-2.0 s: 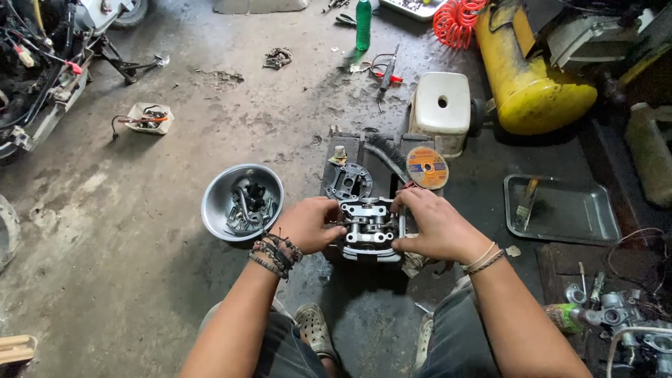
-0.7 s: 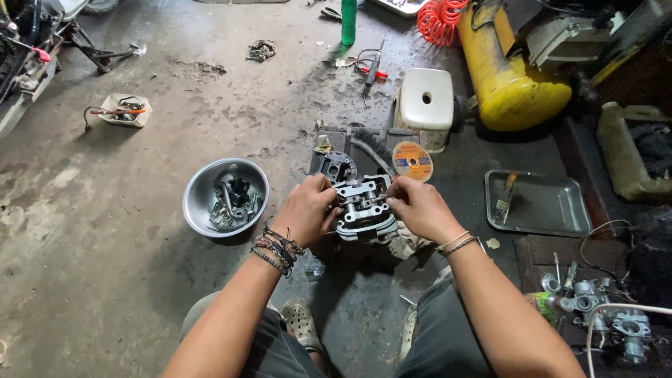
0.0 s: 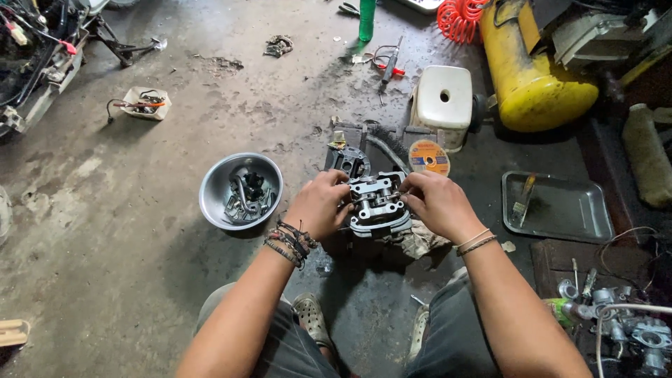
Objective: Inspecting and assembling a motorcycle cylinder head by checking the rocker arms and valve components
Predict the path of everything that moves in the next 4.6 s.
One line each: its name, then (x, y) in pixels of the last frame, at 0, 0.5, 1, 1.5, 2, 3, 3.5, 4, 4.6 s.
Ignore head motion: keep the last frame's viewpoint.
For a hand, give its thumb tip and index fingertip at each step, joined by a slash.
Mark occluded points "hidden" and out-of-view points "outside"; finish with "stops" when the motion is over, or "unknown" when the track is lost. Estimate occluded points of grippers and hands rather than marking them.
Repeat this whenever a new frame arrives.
silver motorcycle cylinder head: (377, 205) (375, 204) (385, 192) (391, 193) (390, 195) (382, 215) (380, 200) (374, 192) (360, 194)
left hand: (349, 209)/(344, 204) (354, 218)/(356, 185) (366, 227)/(371, 198) (386, 227)/(384, 208) (389, 232)/(381, 210) (378, 206)/(356, 198) (362, 196)/(346, 198) (368, 202)/(348, 197) (324, 168)/(341, 183)
right hand: (406, 199)/(405, 194) (384, 200)/(406, 186) (414, 171)/(410, 165) (419, 161)/(415, 161) (415, 158)/(413, 161) (381, 169)/(382, 168) (384, 222)/(407, 177) (387, 218)/(396, 163) (370, 227)/(373, 174)

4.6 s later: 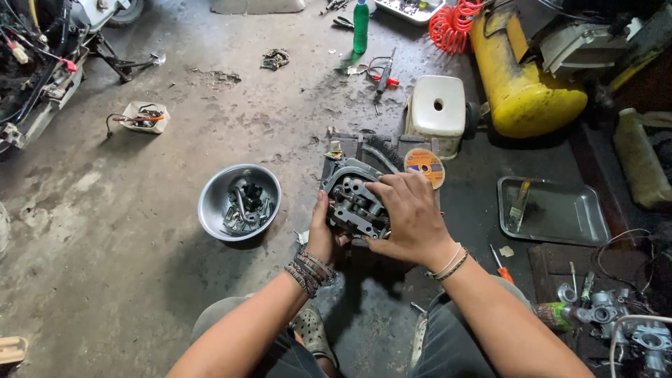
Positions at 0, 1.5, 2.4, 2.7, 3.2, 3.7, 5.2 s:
silver motorcycle cylinder head: (357, 204) (370, 199) (350, 208) (369, 200) (373, 203) stops
left hand: (321, 179)/(338, 193) (330, 186)/(344, 200) (306, 185)/(339, 181) (327, 183)/(350, 196) (337, 196)/(333, 214) (353, 203)/(346, 217) (354, 221)/(353, 220)
right hand: (368, 236)/(369, 184) (383, 224)/(394, 177) (364, 238)/(359, 200) (381, 228)/(387, 180) (386, 216)/(393, 173) (398, 203)/(395, 177) (386, 206)/(389, 169)

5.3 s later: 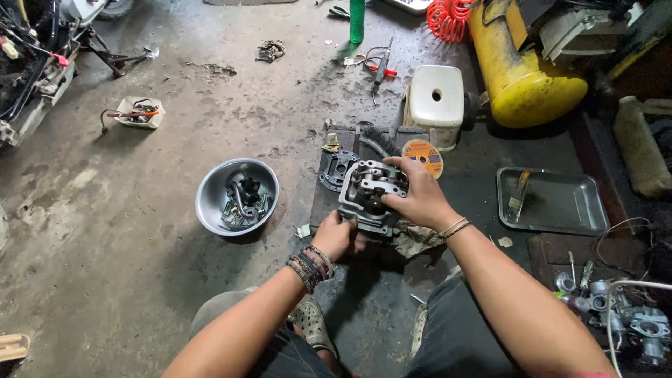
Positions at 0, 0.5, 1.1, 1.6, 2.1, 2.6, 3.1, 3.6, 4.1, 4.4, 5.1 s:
left hand: (356, 219)/(354, 221) (360, 231)/(345, 235) (356, 226)/(338, 227) (361, 211)/(354, 176) (367, 214)/(355, 176) (375, 211)/(354, 175) (370, 213)/(355, 175) stops
right hand: (385, 199)/(385, 161) (392, 206)/(381, 169) (405, 211)/(406, 183) (389, 238)/(385, 220) (388, 235)/(386, 216) (387, 241)/(384, 217) (389, 235)/(388, 216) stops

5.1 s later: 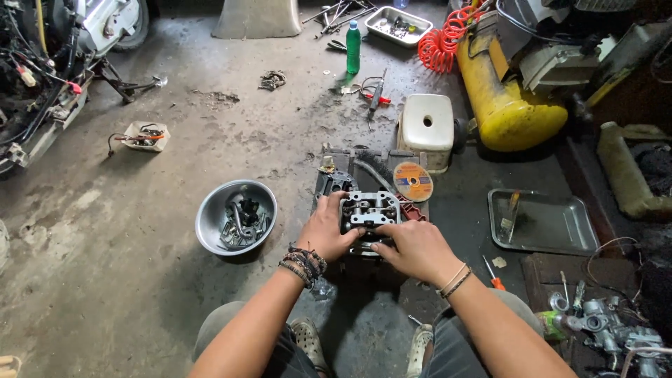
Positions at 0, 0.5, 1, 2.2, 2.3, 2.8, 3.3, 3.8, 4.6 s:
left hand: (361, 231)/(348, 196) (362, 232)/(348, 196) (364, 230)/(347, 197) (362, 232)/(348, 196) (361, 232)/(348, 195) (360, 227)/(346, 198) (344, 217)/(345, 208) stops
right hand: (380, 248)/(379, 235) (382, 247)/(380, 236) (380, 248)/(378, 237) (379, 242)/(375, 235) (381, 243)/(377, 235) (396, 225)/(395, 218) (400, 217)/(397, 208) stops

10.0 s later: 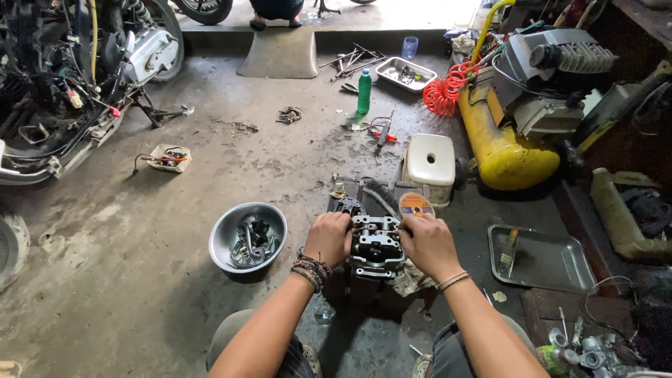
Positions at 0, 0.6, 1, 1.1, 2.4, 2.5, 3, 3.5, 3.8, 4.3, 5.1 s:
left hand: (350, 233)/(348, 231) (353, 238)/(350, 233) (354, 236)/(351, 232) (354, 236)/(351, 232) (353, 236)/(351, 231) (352, 237)/(350, 232) (353, 236)/(351, 229) (353, 234)/(352, 229) (352, 235)/(352, 229) (354, 236)/(352, 230) (337, 225)/(333, 215)
right hand: (403, 234)/(402, 231) (400, 238)/(399, 231) (400, 238)/(399, 232) (399, 237)/(398, 232) (400, 235)/(400, 231) (401, 235)/(400, 232) (402, 239)/(401, 231) (402, 238)/(401, 232) (402, 237)/(400, 231) (400, 238)/(399, 231) (418, 263)/(424, 264)

